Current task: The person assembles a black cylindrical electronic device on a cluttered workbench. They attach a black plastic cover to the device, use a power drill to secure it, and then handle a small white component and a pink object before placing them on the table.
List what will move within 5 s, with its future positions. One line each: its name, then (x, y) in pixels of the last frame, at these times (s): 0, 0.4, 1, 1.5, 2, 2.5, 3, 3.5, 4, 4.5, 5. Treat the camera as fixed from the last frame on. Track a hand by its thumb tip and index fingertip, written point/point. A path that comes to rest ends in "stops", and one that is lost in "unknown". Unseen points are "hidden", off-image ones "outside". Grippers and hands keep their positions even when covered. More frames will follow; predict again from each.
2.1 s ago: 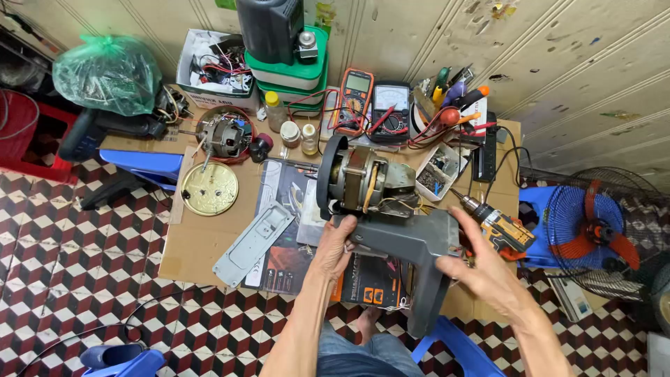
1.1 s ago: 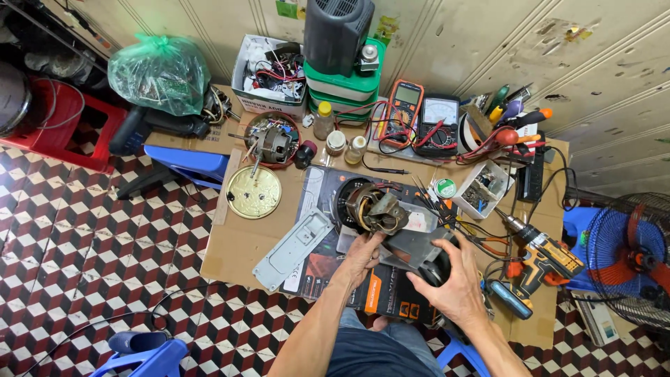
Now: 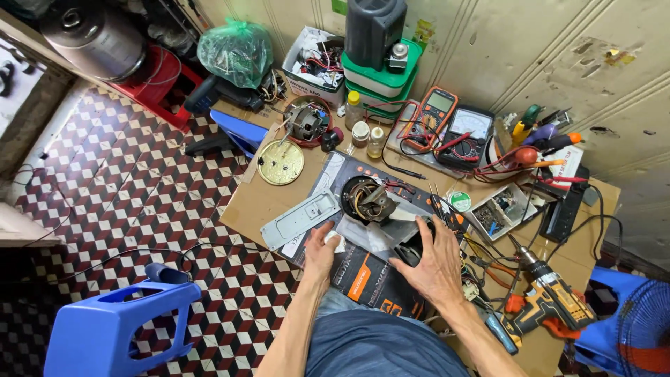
grey fan body with motor: (406, 237) (403, 232) (399, 231) (397, 231) (398, 222) (401, 225) (411, 231) (408, 227) stops
crumpled white tissue: (335, 241) (343, 230) (351, 202) (342, 194) (323, 197) hidden hidden hidden hidden hidden hidden
left hand: (338, 238)/(332, 222) (344, 218)/(344, 217) (347, 203)/(347, 191) (332, 190)/(343, 200) (315, 197)/(318, 182) (345, 183)/(349, 188) (371, 196)/(350, 184) (360, 194)/(340, 191) (349, 191)/(349, 196) (348, 196)/(350, 196) (341, 190)/(341, 190)
right hand: (392, 264)/(421, 216) (392, 261)/(421, 212) (391, 260)/(418, 209) (390, 258)/(418, 210) (390, 254)/(418, 205) (392, 252)/(420, 202) (504, 259)/(514, 251) (456, 240)/(475, 225) (403, 238)/(430, 199) stops

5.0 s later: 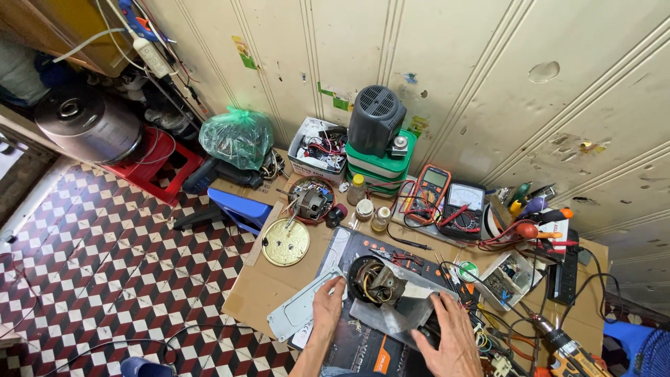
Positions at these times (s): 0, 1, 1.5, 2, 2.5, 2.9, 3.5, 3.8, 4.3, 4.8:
grey fan body with motor: (415, 314) (413, 311) (422, 303) (437, 311) (442, 319) (438, 314) (415, 317) (416, 307) stops
black vented motor cover: (375, 120) (374, 116) (358, 173) (396, 284) (402, 291) (400, 285) (342, 243) (342, 272) (363, 276) (368, 286)
crumpled white tissue: hidden hidden hidden hidden hidden hidden (317, 285) (318, 306) (335, 309) (336, 315)
left hand: (342, 280)/(340, 278) (370, 132)/(370, 74) (358, 201)/(344, 132) (392, 314)/(391, 246) (394, 318)/(402, 258) (396, 313)/(394, 252) (296, 245)/(326, 254) (301, 266)/(335, 266) (321, 273)/(343, 269) (324, 282)/(341, 276)
right hand: (415, 333)/(436, 291) (408, 340)/(432, 298) (413, 322)/(437, 288) (415, 324)/(439, 289) (417, 324)/(439, 289) (412, 328)/(436, 288) (405, 331)/(423, 292) (398, 309)/(412, 274) (370, 289)/(356, 271) (362, 288)/(352, 274)

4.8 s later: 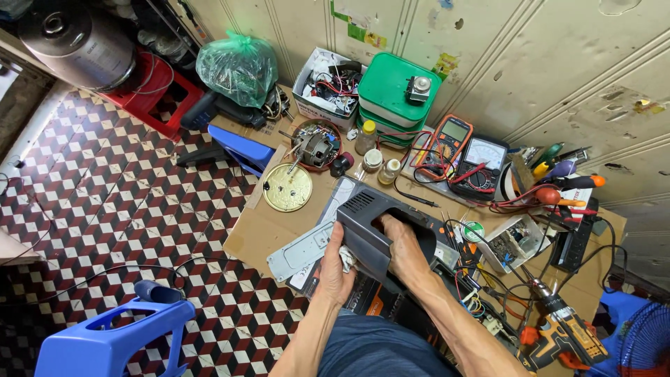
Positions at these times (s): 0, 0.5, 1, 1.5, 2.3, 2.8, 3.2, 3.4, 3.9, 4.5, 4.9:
black vented motor cover: (381, 232) (377, 236) (360, 232) (351, 235) (346, 231) (334, 241) (334, 242) (342, 242) (338, 202) (405, 203) (423, 221)
crumpled white tissue: (347, 260) (340, 258) (331, 259) hidden hidden hidden hidden hidden (323, 249) (338, 225) (344, 236)
left hand: (336, 227)/(353, 222) (328, 235)/(346, 223) (305, 228)/(339, 219) (302, 226)/(334, 217) (299, 226)/(333, 219) (290, 233)/(317, 221) (293, 235)/(319, 225) (299, 234)/(325, 225) (294, 221)/(321, 218) (353, 218)/(358, 212) (367, 239)/(367, 232)
right hand: (375, 236)/(365, 221) (373, 236)/(375, 242) (361, 233)/(351, 217) (342, 222)/(339, 211) (336, 220)/(334, 209) (328, 228)/(325, 220) (329, 229)/(329, 217) (332, 229)/(333, 220) (341, 215)/(342, 210) (424, 226)/(424, 205) (449, 239)/(446, 216)

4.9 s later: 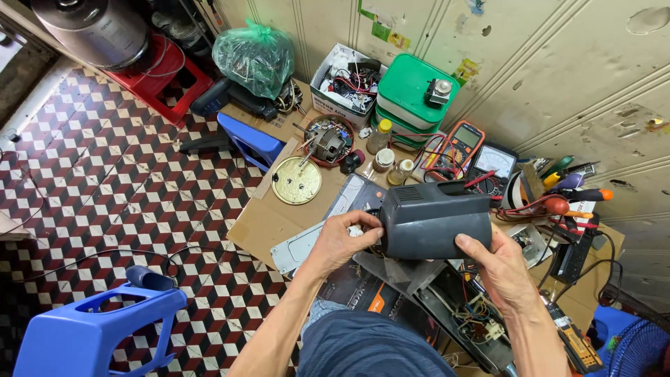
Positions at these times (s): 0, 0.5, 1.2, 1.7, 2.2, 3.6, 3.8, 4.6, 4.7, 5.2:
grey fan body with motor: (429, 281) (429, 281) (429, 281) (429, 281) (429, 281) (429, 281) (429, 281) (429, 281) (429, 281) (392, 270)
black vented motor cover: (434, 220) (432, 217) (437, 208) (431, 212) (425, 212) (422, 184) (394, 187) (423, 210) (416, 215) (391, 224)
crumpled white tissue: (355, 230) (351, 235) (357, 204) (353, 196) (349, 190) (342, 194) (333, 182) (385, 183) (395, 183) (338, 222)
left hand: (378, 234)/(378, 228) (369, 226)/(370, 220) (382, 206)/(389, 190) (371, 204)/(380, 193) (365, 203)/(368, 200) (368, 204)/(371, 174) (361, 195)/(364, 171) (395, 240)/(444, 175) (411, 222)/(443, 161) (342, 211)/(340, 217)
right hand: (461, 240)/(457, 217) (465, 239)/(459, 219) (472, 238)/(469, 221) (466, 241)/(465, 224) (444, 241)/(450, 224) (453, 225)/(446, 200) (418, 232)/(409, 213) (400, 251)/(455, 176) (409, 262)/(468, 194) (390, 264)/(433, 203)

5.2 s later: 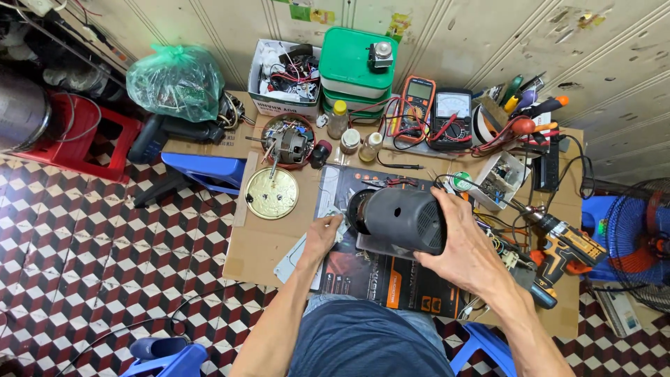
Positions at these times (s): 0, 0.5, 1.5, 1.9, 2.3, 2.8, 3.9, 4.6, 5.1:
grey fan body with motor: (403, 249) (405, 251) (409, 250) (408, 251) (405, 248) (452, 241) (452, 235) (451, 248) (433, 251)
black vented motor cover: (403, 219) (398, 216) (394, 211) (389, 216) (388, 212) (382, 216) (375, 218) (378, 219) (390, 219)
right hand: (417, 258)/(436, 184) (411, 252)/(424, 183) (412, 243)/(421, 180) (413, 251)/(411, 190) (411, 244)/(418, 180) (401, 247)/(408, 191) (392, 250)/(392, 190) (385, 247)/(400, 194) (406, 240)/(437, 197)

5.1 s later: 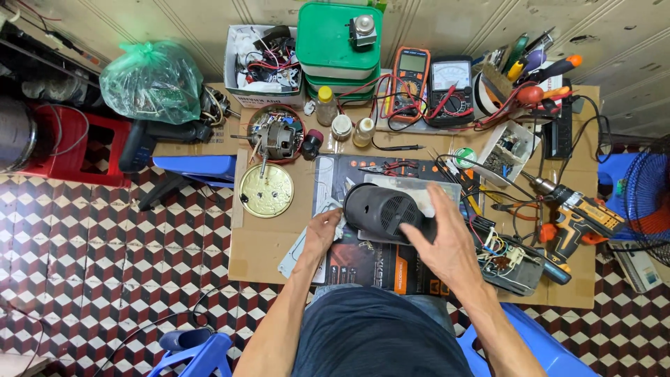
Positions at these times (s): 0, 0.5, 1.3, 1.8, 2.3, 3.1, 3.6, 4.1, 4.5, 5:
grey fan body with motor: (434, 232) (473, 246) (451, 237) (451, 237) (451, 237) (451, 237) (451, 237) (451, 237) (445, 233) (443, 230)
black vented motor cover: (382, 210) (396, 214) stops
crumpled white tissue: (338, 229) (371, 236) (347, 218) (364, 254) (455, 232) (393, 272) (426, 286) (451, 257) (484, 217) (481, 220)
left hand: (340, 213)/(341, 214) (392, 229)/(371, 190) (337, 201)/(348, 195) (362, 246)/(363, 249) (443, 219)/(464, 237) (394, 268)/(385, 262) (421, 282)/(426, 280) (460, 286)/(423, 250) (416, 229)/(370, 206) (415, 220)/(375, 200)
right hand: (399, 233)/(429, 184) (435, 223)/(436, 209) (486, 190)/(481, 185) (454, 196)/(457, 195) (574, 200)/(567, 194) (532, 189)/(530, 188) (557, 231)/(547, 216) (452, 264)/(439, 249) (477, 217)/(472, 204) (470, 219)/(468, 207)

